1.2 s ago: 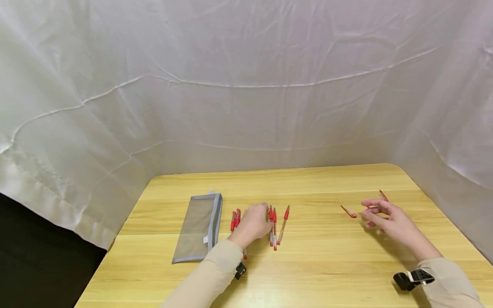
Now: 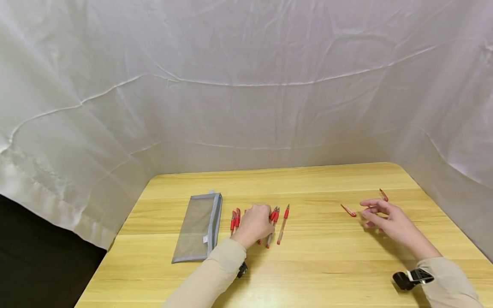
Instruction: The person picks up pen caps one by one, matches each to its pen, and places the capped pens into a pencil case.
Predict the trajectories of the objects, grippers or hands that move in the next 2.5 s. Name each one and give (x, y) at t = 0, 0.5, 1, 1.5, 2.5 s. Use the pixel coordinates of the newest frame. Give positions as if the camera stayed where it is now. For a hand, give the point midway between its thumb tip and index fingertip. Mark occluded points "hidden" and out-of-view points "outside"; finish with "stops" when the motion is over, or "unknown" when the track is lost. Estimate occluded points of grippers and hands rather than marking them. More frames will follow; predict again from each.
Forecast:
right hand: (363, 209) (363, 207) (360, 209) (358, 209) (351, 210)

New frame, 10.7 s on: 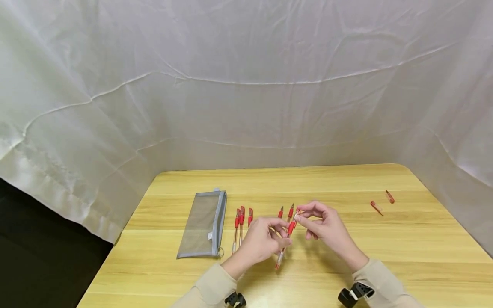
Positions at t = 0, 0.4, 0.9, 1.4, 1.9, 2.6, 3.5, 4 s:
red pen with clear barrel: (287, 241) (286, 243) (278, 242) (266, 238) (262, 237) (260, 234) (257, 232) (254, 231)
red pen cap: (297, 216) (294, 217) (284, 218) (273, 217) (264, 218) (262, 217) hidden hidden
left hand: (293, 235) (292, 233) (284, 231) (271, 224) (267, 224) (264, 227) (258, 225) (257, 227)
right hand: (298, 214) (296, 215) (301, 213) (312, 212) (321, 211) (333, 211) (341, 211) (342, 210)

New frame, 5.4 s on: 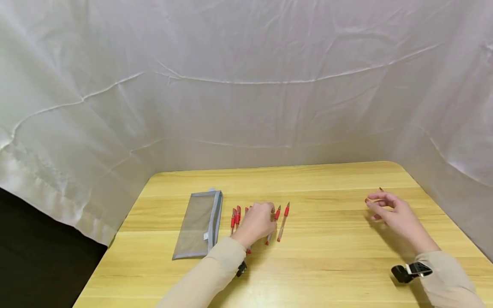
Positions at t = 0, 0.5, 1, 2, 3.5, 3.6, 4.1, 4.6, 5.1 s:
red pen cap: (371, 205) (371, 205) (371, 205) (370, 204) (370, 205) (369, 205) (362, 204) (352, 201) (342, 199)
left hand: (275, 219) (274, 224) (272, 225) (273, 226) (275, 228) (276, 229) (278, 230) (279, 230) (282, 231)
right hand: (368, 201) (375, 202) (377, 204) (368, 204) (369, 205) (368, 205) (361, 204) (351, 197) (343, 194)

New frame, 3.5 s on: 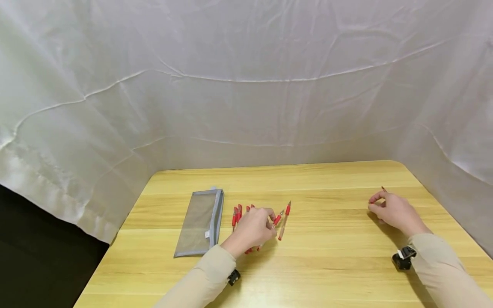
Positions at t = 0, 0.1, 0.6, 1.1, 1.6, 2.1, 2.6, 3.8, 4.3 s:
red pen with clear barrel: (270, 230) (270, 231) (274, 232) (274, 232) (277, 233) (283, 233) (288, 234) (294, 232) (294, 231)
red pen cap: (372, 204) (371, 205) (364, 204) (354, 201) (344, 198) (334, 198) (325, 199) (309, 209) (308, 208)
left hand: (277, 227) (277, 228) (279, 229) (280, 229) (284, 230) (289, 230) (293, 231) (299, 229) (299, 230)
right hand: (371, 205) (370, 205) (362, 203) (353, 196) (344, 193) (336, 193) (326, 194) (311, 204) (310, 205)

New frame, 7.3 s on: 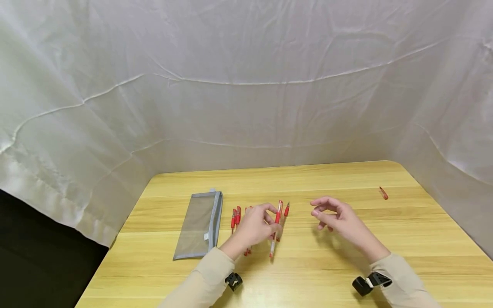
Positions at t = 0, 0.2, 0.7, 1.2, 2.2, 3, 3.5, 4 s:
red pen with clear barrel: (276, 232) (273, 231) (267, 230) (264, 231) stops
red pen cap: (280, 207) (277, 206) (270, 208) (267, 211) (263, 211) hidden hidden hidden
left hand: (281, 221) (278, 220) (271, 220) (268, 224) (262, 224) (271, 215) (279, 217) (287, 220)
right hand: (313, 209) (317, 208) (325, 208) (331, 207) (339, 205) (347, 203) (354, 201) (364, 197)

